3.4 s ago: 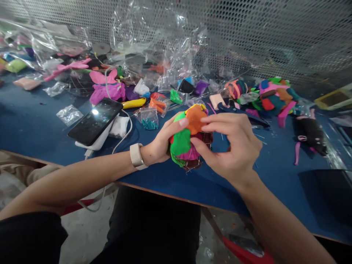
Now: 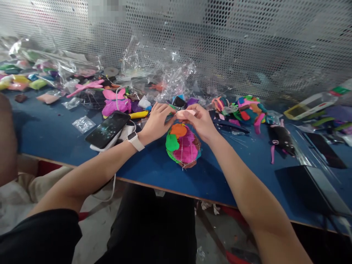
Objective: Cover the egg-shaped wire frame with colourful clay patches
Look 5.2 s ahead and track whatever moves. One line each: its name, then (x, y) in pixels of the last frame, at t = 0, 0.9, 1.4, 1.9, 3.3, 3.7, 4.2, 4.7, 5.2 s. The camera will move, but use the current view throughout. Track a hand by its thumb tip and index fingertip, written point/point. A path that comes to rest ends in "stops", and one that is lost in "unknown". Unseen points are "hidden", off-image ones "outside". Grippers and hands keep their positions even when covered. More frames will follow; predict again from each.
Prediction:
small clear bag of peach clay: (186, 114) (185, 116) (188, 114) (188, 116) (175, 111) (176, 111) (179, 114) (180, 116) (179, 122)
left hand: (173, 116)/(175, 116) (178, 119)/(177, 124) (176, 117)/(175, 121) (184, 121)/(177, 125) (178, 122)/(178, 125) (177, 122)/(177, 125) (176, 124)/(171, 130) (173, 119)/(172, 121) (186, 129)/(184, 118)
right hand: (182, 111)/(186, 111) (185, 106)/(183, 112) (185, 109)/(185, 107) (184, 109)/(185, 106) (176, 122)/(180, 123) (180, 120)/(180, 122) (178, 123)/(178, 128) (183, 122)/(189, 127) (192, 121)/(190, 120)

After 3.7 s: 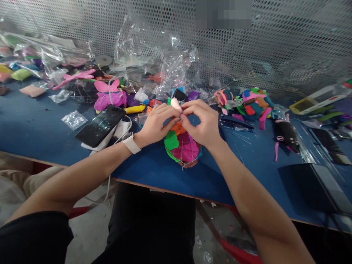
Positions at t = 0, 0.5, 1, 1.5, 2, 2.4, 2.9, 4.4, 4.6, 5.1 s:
small clear bag of peach clay: (176, 106) (180, 109) (180, 111) (179, 118) (183, 132) (183, 137) (182, 137) (178, 130) (179, 132) (180, 134)
left hand: (177, 118)/(177, 121) (176, 120)/(171, 127) (172, 115)/(172, 117) (188, 126)/(185, 113) (192, 143)/(193, 128) (195, 151)/(195, 137) (198, 150)/(191, 141) (191, 144)/(190, 119) (191, 149)/(193, 121) (194, 145)/(196, 126)
right hand: (180, 115)/(181, 118) (178, 119)/(178, 124) (184, 117)/(190, 123) (193, 117)/(191, 116) (185, 147)/(184, 130) (180, 153)/(177, 133) (184, 148)/(176, 133) (185, 140)/(187, 133) (184, 142)/(186, 135) (190, 134)/(191, 135)

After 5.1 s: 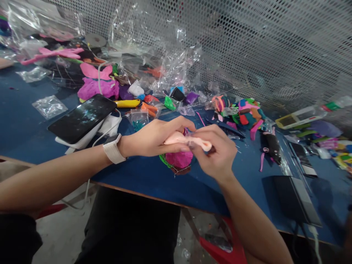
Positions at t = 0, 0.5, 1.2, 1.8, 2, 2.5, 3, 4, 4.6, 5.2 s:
small clear bag of peach clay: (177, 139) (181, 122) (182, 124) (183, 131) (184, 129) (193, 111) (200, 128) stops
piece of peach clay: (203, 144) (227, 115) (214, 144) (206, 149) (215, 145) (227, 125) (223, 137) (205, 138) (205, 140) (203, 135)
left hand: (191, 153)/(194, 131) (181, 128)/(183, 110) (180, 127)/(183, 120) (179, 132)/(188, 128) (183, 133)/(187, 128) (175, 124)/(182, 111) (172, 122)/(179, 117) (180, 137)/(184, 118) (190, 144)/(190, 134) (186, 141)/(185, 131)
right hand: (188, 140)/(188, 140) (223, 119)/(222, 113) (198, 134)/(194, 125) (187, 138)/(185, 135) (194, 133)/(192, 137) (225, 109)/(220, 111) (247, 121)/(215, 142) (185, 131)/(191, 127) (183, 134)/(186, 134) (223, 120)/(212, 141)

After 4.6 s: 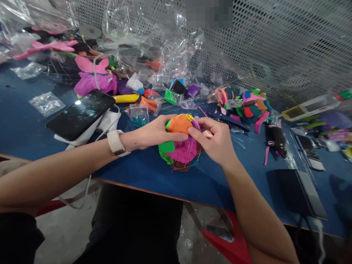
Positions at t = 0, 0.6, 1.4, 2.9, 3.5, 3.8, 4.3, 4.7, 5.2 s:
piece of peach clay: (208, 134) (205, 129) (201, 121) (187, 129) (190, 126) (191, 131) (189, 133) (188, 130) (187, 130)
left hand: (192, 138)/(192, 128) (188, 135)/(187, 126) (179, 126)/(195, 108) (188, 131)/(185, 129) (190, 133)/(182, 130) (189, 135)/(183, 136) (190, 139)/(175, 138) (189, 134)/(175, 136) (189, 132)/(176, 137)
right hand: (184, 128)/(188, 128) (227, 111)/(215, 135) (195, 126)/(200, 113) (183, 131)/(186, 124) (193, 128)/(190, 132) (190, 131)/(184, 131) (188, 131)/(182, 133) (198, 128)/(192, 127) (195, 129)/(193, 122)

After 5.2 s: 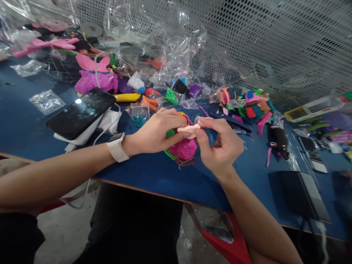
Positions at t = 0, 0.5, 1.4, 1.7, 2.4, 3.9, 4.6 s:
left hand: (191, 132)/(178, 137) (192, 136)/(177, 139) (190, 132)/(184, 132) (190, 131)/(184, 130) (191, 131)/(180, 133) (192, 139)/(180, 139) (186, 132)/(175, 140)
right hand: (198, 129)/(195, 122) (192, 131)/(186, 128) (190, 130)/(191, 124) (191, 131)/(187, 127) (191, 131)/(184, 127) (194, 133)/(190, 129) (196, 132)/(192, 133)

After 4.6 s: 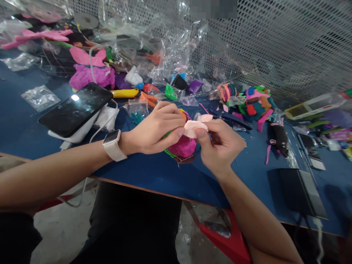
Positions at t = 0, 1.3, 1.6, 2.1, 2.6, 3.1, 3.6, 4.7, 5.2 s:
piece of peach clay: (194, 129) (191, 131) (191, 131) (190, 130) (206, 119) (200, 119) (183, 133) (181, 137) (182, 137)
left hand: (185, 129)/(174, 138) (191, 134)/(177, 139) (187, 131)/(178, 137) (192, 134)/(180, 133) (184, 124)/(185, 114) (175, 110)/(175, 104) (176, 114)/(173, 118) (182, 133)/(182, 118) (182, 130)/(181, 118)
right hand: (196, 129)/(192, 130) (193, 131)/(186, 129) (190, 129)/(186, 128) (189, 131)/(187, 126) (206, 117)/(206, 115) (205, 113)/(203, 111) (184, 124)/(184, 124) (179, 128)/(182, 132) (182, 128)/(190, 133)

